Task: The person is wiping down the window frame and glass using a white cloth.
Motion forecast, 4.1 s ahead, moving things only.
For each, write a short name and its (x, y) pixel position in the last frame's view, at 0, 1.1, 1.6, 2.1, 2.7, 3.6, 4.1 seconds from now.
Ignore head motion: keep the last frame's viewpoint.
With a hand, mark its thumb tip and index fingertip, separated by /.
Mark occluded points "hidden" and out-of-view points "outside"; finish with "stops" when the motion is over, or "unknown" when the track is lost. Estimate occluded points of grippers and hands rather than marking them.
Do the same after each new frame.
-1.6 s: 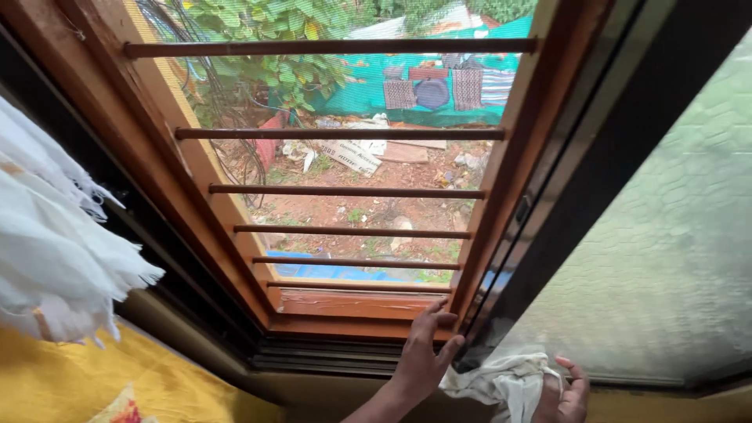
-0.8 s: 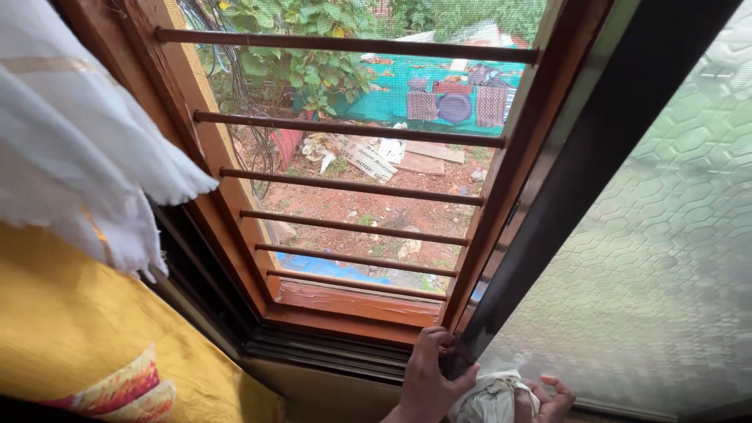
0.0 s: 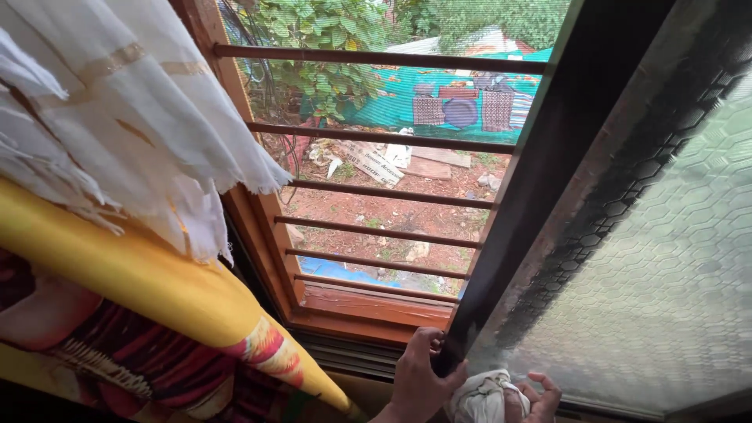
white cleaning cloth: (484, 397) (476, 370) (442, 369) (441, 363) (452, 363) (449, 370) (455, 378)
black-framed sliding window pane with frosted glass: (629, 241) (592, 187) (531, 175) (519, 175) (551, 181) (585, 195) (610, 203)
left hand: (465, 364)/(441, 335) (451, 321)/(427, 299) (407, 319)/(384, 300) (398, 317)/(374, 299) (426, 317)/(401, 298) (444, 326)/(426, 305) (455, 332)/(443, 308)
right hand: (512, 388)/(535, 377) (496, 359)/(516, 339) (461, 358)/(479, 334) (463, 352)/(472, 333) (475, 350)/(470, 339) (469, 351)/(462, 332) (476, 359)/(467, 339)

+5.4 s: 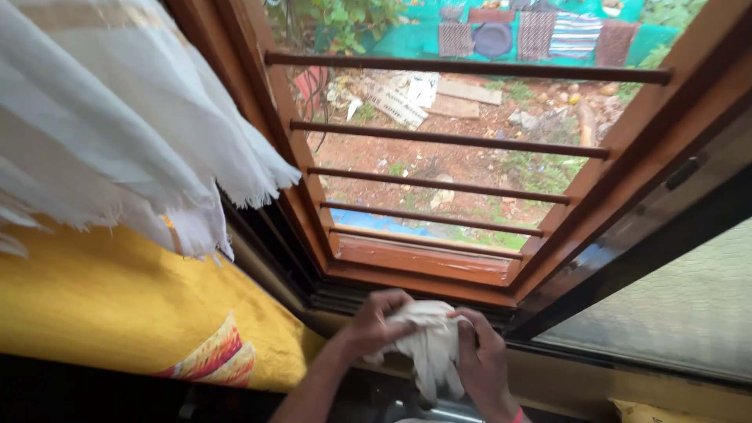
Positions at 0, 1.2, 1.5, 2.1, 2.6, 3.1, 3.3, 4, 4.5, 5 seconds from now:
white cleaning cloth: (428, 338) (391, 286) (430, 284) (403, 284) (397, 279) (440, 281) (406, 278) (412, 284) (408, 286) (378, 288)
left hand: (423, 331)/(418, 319) (387, 278)/(379, 251) (442, 287)/(437, 259) (403, 290)/(404, 265) (403, 283)/(395, 259) (441, 302)/(443, 274) (406, 292)/(407, 267) (417, 304)/(412, 273) (409, 306)/(407, 275) (377, 285)/(367, 257)
right hand: (462, 321)/(452, 314) (386, 282)/(388, 249) (441, 291)/(448, 261) (408, 293)/(412, 273) (403, 292)/(405, 260) (441, 303)/(453, 272) (411, 295)/(417, 263) (415, 307)/(422, 274) (408, 306)/(419, 271) (376, 292)/(375, 259)

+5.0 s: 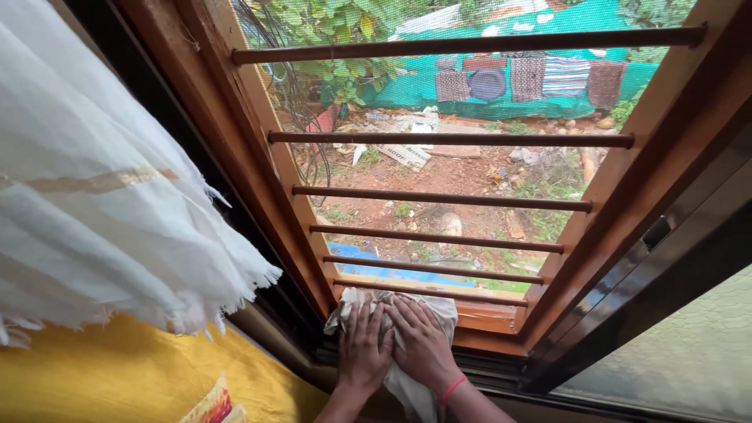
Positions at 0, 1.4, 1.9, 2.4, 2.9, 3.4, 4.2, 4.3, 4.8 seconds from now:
white cleaning cloth: (394, 334) (422, 325) (452, 327) (400, 337) (431, 325) (435, 329) (407, 333) (419, 333) (448, 336)
left hand: (393, 331)/(381, 302) (428, 338)/(417, 307) (452, 340)/(449, 311) (384, 337)/(379, 308) (433, 340)/(427, 308) (429, 347)/(426, 316) (412, 349)/(397, 313) (426, 356)/(412, 318) (437, 363)/(434, 336)
right hand: (391, 339)/(388, 304) (427, 345)/(426, 308) (451, 344)/(461, 307) (389, 346)/(389, 304) (438, 347)/(436, 307) (436, 353)/(433, 305) (410, 355)/(406, 313) (424, 361)/(421, 318) (440, 366)/(449, 333)

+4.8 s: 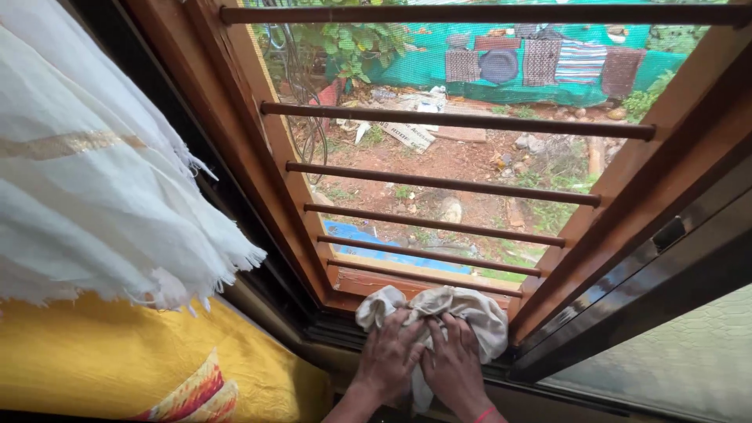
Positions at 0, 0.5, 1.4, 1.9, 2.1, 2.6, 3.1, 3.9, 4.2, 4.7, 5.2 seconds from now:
white cleaning cloth: (432, 320) (438, 363) (520, 399) (515, 393) (510, 391) (479, 387) (442, 383) (386, 377) (374, 374) (346, 376) (333, 373)
black-framed sliding window pane with frosted glass: (672, 337) (672, 337) (716, 258) (699, 234) (693, 226) (635, 213) (559, 192) (474, 169) (452, 168) (411, 169) (402, 177)
left hand: (421, 345)/(418, 319) (448, 335)/(441, 315) (512, 355)/(499, 337) (508, 351)/(496, 334) (501, 348)/(489, 330) (463, 340)/(452, 324) (416, 333)/(408, 317) (356, 319)/(355, 307) (340, 316)/(337, 304) (312, 317)/(310, 304) (307, 338)/(300, 327)
right hand: (423, 349)/(434, 317) (466, 384)/(450, 371) (536, 391)/(534, 356) (529, 387)/(526, 352) (524, 383)/(522, 347) (491, 379)/(490, 340) (473, 388)/(449, 333) (414, 373)/(386, 319) (399, 369)/(372, 315) (372, 367)/(345, 314) (352, 367)/(328, 317)

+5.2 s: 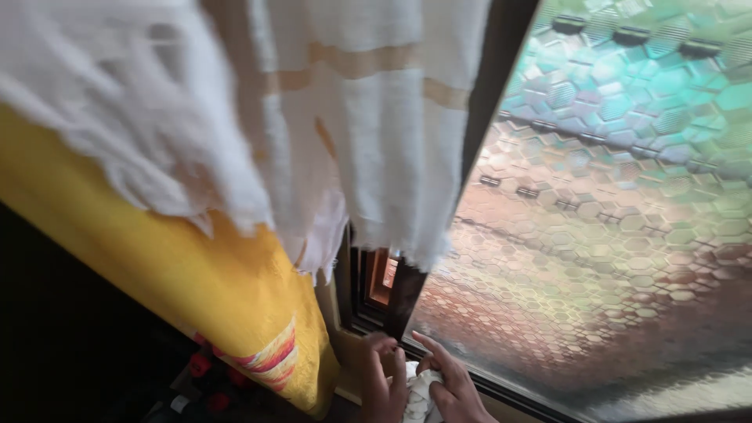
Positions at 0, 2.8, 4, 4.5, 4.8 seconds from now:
white cleaning cloth: (419, 394) outside outside outside outside
black-framed sliding window pane with frosted glass: (576, 223) (651, 279) stops
left hand: (400, 352)/(390, 338) outside outside outside outside
right hand: (440, 393)/(419, 333) outside outside outside outside

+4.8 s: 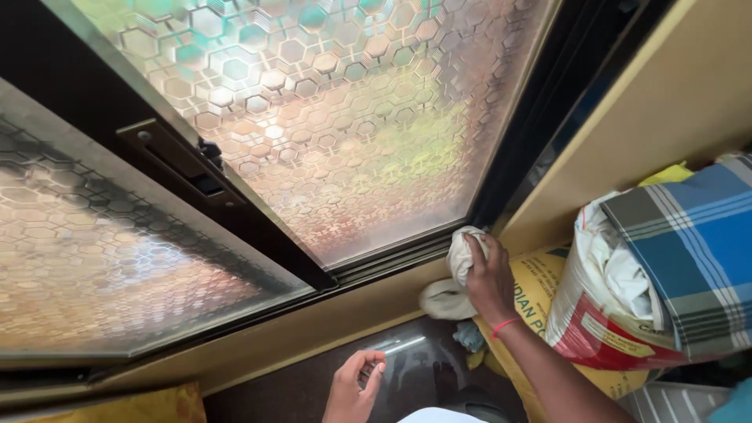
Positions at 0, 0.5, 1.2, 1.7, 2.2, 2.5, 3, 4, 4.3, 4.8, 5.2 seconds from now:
white cleaning cloth: (458, 268) (341, 310) (406, 276) (380, 311) (431, 261) (389, 271) (470, 245) (385, 273) (343, 285) (461, 256) (444, 278)
left hand: (381, 366)/(381, 358) (377, 367)/(376, 359) (351, 382)/(350, 374) (350, 384)/(349, 376) (352, 383)/(351, 377) (365, 380)/(364, 372) (380, 380)/(381, 374) (369, 376)/(369, 369) (368, 378)/(368, 371) (375, 371)/(376, 366) (379, 367)/(380, 361)
right hand: (477, 265)/(468, 234) (369, 298)/(350, 277) (410, 280)/(406, 256) (420, 283)/(404, 260) (405, 251)/(397, 229) (369, 284)/(354, 271) (475, 254)/(470, 231) (389, 284)/(377, 262) (357, 299)/(338, 276) (477, 255)/(468, 230) (460, 259)/(450, 235)

